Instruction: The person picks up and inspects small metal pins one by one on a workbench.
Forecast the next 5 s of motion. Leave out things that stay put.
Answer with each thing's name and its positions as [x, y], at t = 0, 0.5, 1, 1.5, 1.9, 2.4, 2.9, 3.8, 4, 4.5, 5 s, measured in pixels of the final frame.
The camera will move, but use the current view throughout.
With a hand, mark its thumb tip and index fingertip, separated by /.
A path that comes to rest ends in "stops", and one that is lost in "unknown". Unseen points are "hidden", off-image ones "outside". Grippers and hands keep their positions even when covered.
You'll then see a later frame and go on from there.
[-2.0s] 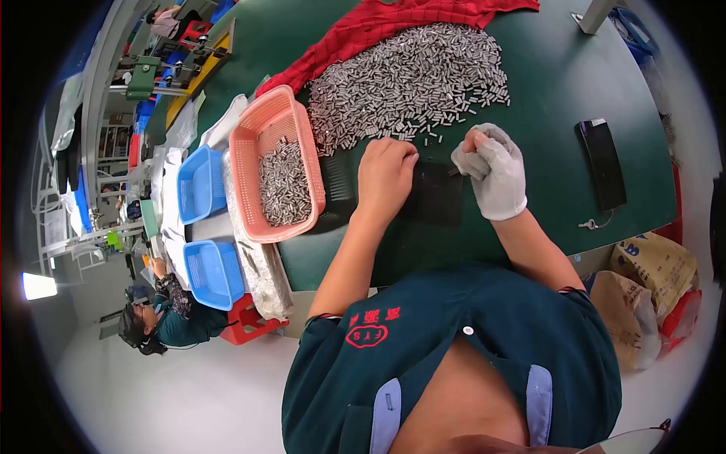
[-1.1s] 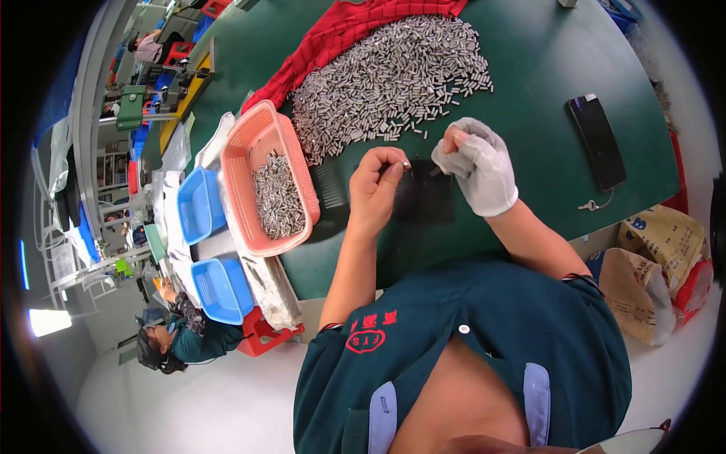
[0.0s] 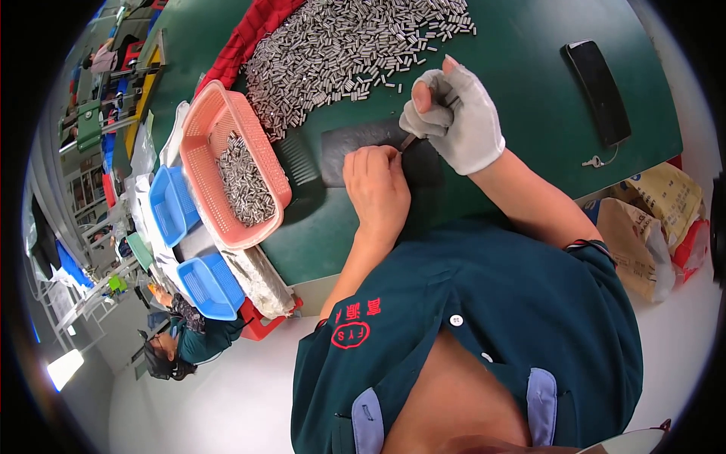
metal tweezers: [410, 140] [409, 140] [407, 143] [428, 126] [400, 150] hidden hidden [406, 162] [407, 159] [410, 152] [417, 145]
small metal pin: hidden hidden hidden hidden [386, 153] [368, 173] [370, 170] [326, 167] [294, 178] hidden hidden
left hand: [395, 155]/[393, 154] [395, 156]/[393, 155] [394, 156]/[393, 156] [394, 158]/[395, 155] [380, 155]/[375, 156] [361, 174]/[358, 174] [364, 170]/[360, 174] [327, 167]/[316, 174] [294, 179]/[287, 186] [290, 152]/[281, 147] [364, 102]/[360, 95]
right hand: [450, 57]/[432, 107] [446, 60]/[432, 108] [431, 70]/[419, 117] [422, 87]/[409, 134] [426, 87]/[417, 127] [377, 173]/[375, 171] [378, 169]/[373, 166] [395, 123]/[395, 136] [400, 122]/[399, 137] [435, 87]/[427, 115] [432, 85]/[429, 113]

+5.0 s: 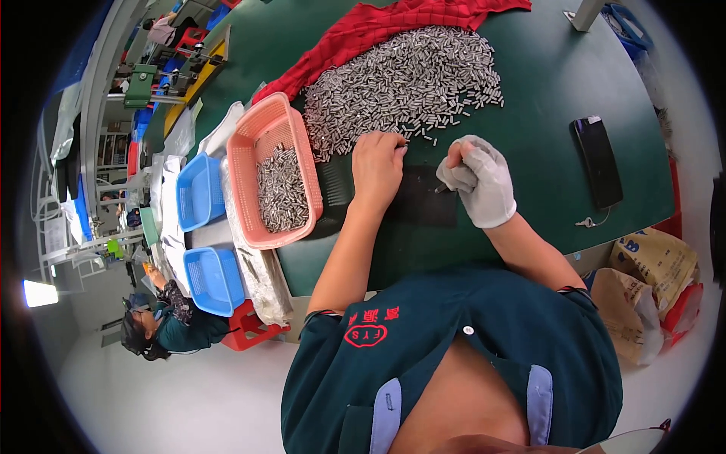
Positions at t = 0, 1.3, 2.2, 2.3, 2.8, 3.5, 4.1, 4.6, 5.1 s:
metal tweezers: [442, 188] hidden [432, 179] [432, 179] [432, 180] [448, 170] hidden hidden hidden
small metal pin: [406, 142] hidden hidden hidden hidden hidden [396, 192] [395, 200] hidden
left hand: [402, 148]/[400, 141] [418, 192]/[416, 186] [413, 194]/[414, 191] [413, 195]/[414, 191] [413, 195]/[414, 191] [416, 194]/[416, 192] [393, 194]/[388, 193] [392, 201]/[387, 198] [288, 187]/[285, 183]
right hand: [463, 143]/[457, 164] [456, 141]/[450, 162] [476, 121]/[453, 159] [475, 122]/[452, 159] [471, 124]/[449, 160] [452, 138]/[432, 176] [414, 183]/[410, 184] [402, 199]/[398, 200] [428, 170]/[426, 176]

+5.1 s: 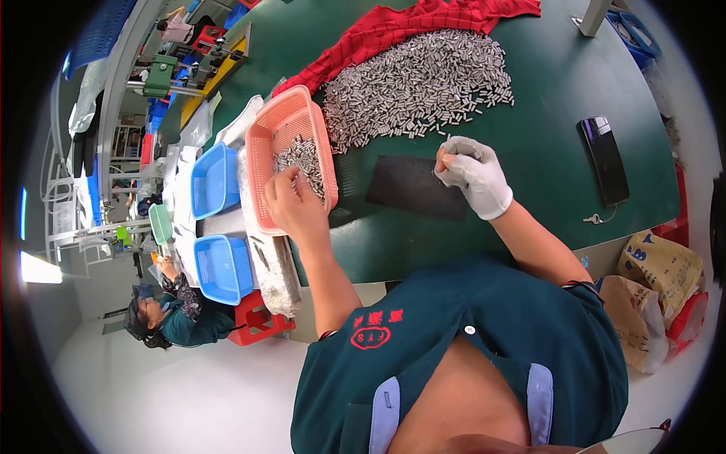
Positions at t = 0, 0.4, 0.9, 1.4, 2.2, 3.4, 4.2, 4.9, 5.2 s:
left hand: [306, 174]/[303, 169] [411, 144]/[408, 138] [420, 144]/[417, 139] [418, 140]/[419, 135] [410, 155]/[412, 152] [435, 182]/[434, 175] [427, 185]/[429, 181] stops
right hand: [442, 159]/[440, 166] [443, 163]/[440, 170] [443, 165]/[441, 170] [445, 161]/[443, 168] [448, 154]/[443, 163] [464, 137]/[459, 149] [495, 112]/[466, 144] stops

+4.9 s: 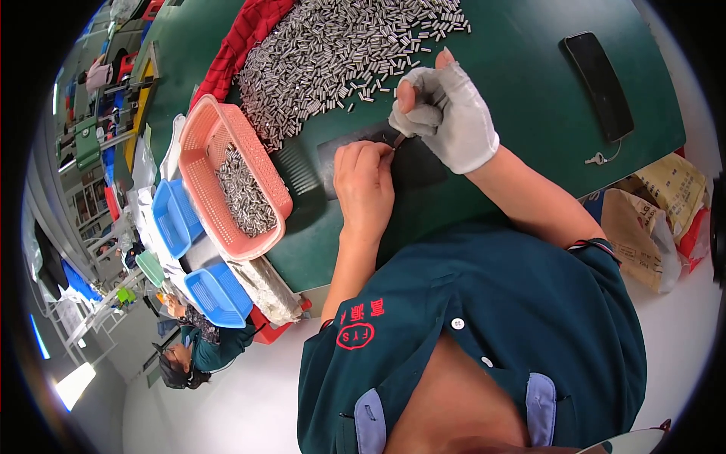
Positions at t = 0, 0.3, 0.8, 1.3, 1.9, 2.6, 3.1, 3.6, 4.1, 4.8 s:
metal tweezers: [399, 138] [400, 141] [426, 118] [386, 145] hidden hidden [402, 139] [404, 143] stops
small metal pin: hidden hidden hidden [381, 149] [366, 172] hidden hidden hidden hidden hidden
left hand: [385, 155]/[385, 152] [386, 155]/[386, 152] [387, 154]/[388, 152] [375, 155]/[372, 153] [363, 173]/[357, 170] [237, 200]/[233, 198] [346, 129]/[341, 124] [353, 108]/[349, 105] [354, 129]/[354, 120] [362, 139]/[358, 131]
right hand: [443, 51]/[415, 108] [442, 53]/[413, 108] [421, 77]/[404, 123] [413, 90]/[405, 132] [372, 169]/[372, 171] [384, 155]/[383, 158] [471, 55]/[422, 110] [440, 70]/[412, 122] stops

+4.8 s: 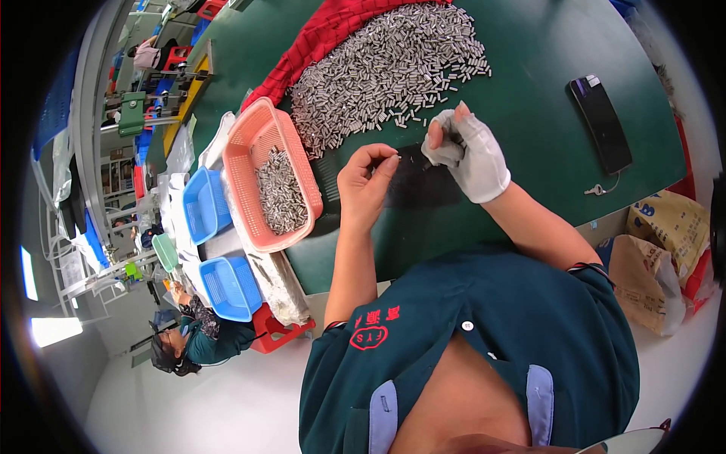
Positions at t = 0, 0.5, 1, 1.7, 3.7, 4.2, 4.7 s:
left hand: [394, 158]/[391, 151] [387, 165]/[387, 158] [388, 169]/[385, 160] [409, 174]/[410, 170] [411, 178]/[410, 174] unknown
right hand: [460, 104]/[439, 143] [402, 166]/[403, 161] [402, 168]/[402, 165] [427, 133]/[426, 131] [461, 87]/[447, 124] [461, 88]/[449, 124] [454, 91]/[445, 128]

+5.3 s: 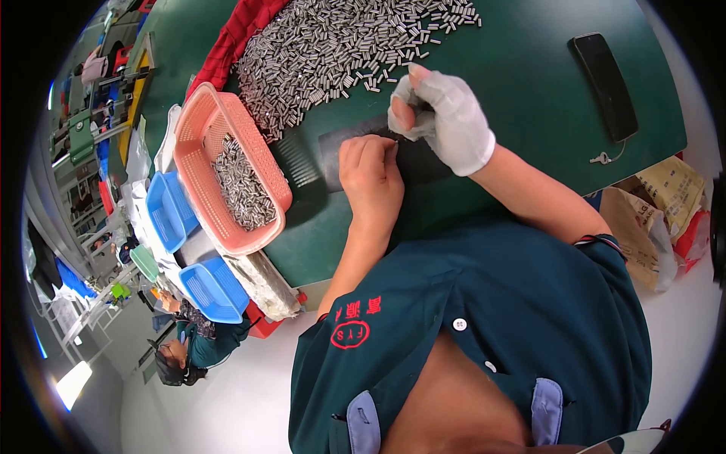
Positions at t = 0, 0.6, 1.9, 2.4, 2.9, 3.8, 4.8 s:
metal tweezers: [422, 109] [399, 144] [418, 133] hidden hidden hidden hidden
small metal pin: [396, 141] [376, 147] hidden [337, 177] [369, 161] [385, 148] hidden
left hand: [388, 147]/[389, 146] [372, 153]/[367, 151] [224, 203]/[221, 202] [331, 179]/[329, 173] [364, 167]/[359, 165] [376, 161]/[376, 158] [377, 153]/[369, 153]
right hand: [413, 68]/[404, 114] [416, 86]/[410, 122] [416, 86]/[410, 94] [376, 173]/[376, 167] [375, 168]/[375, 163] [391, 142]/[388, 143] [398, 134]/[397, 135]

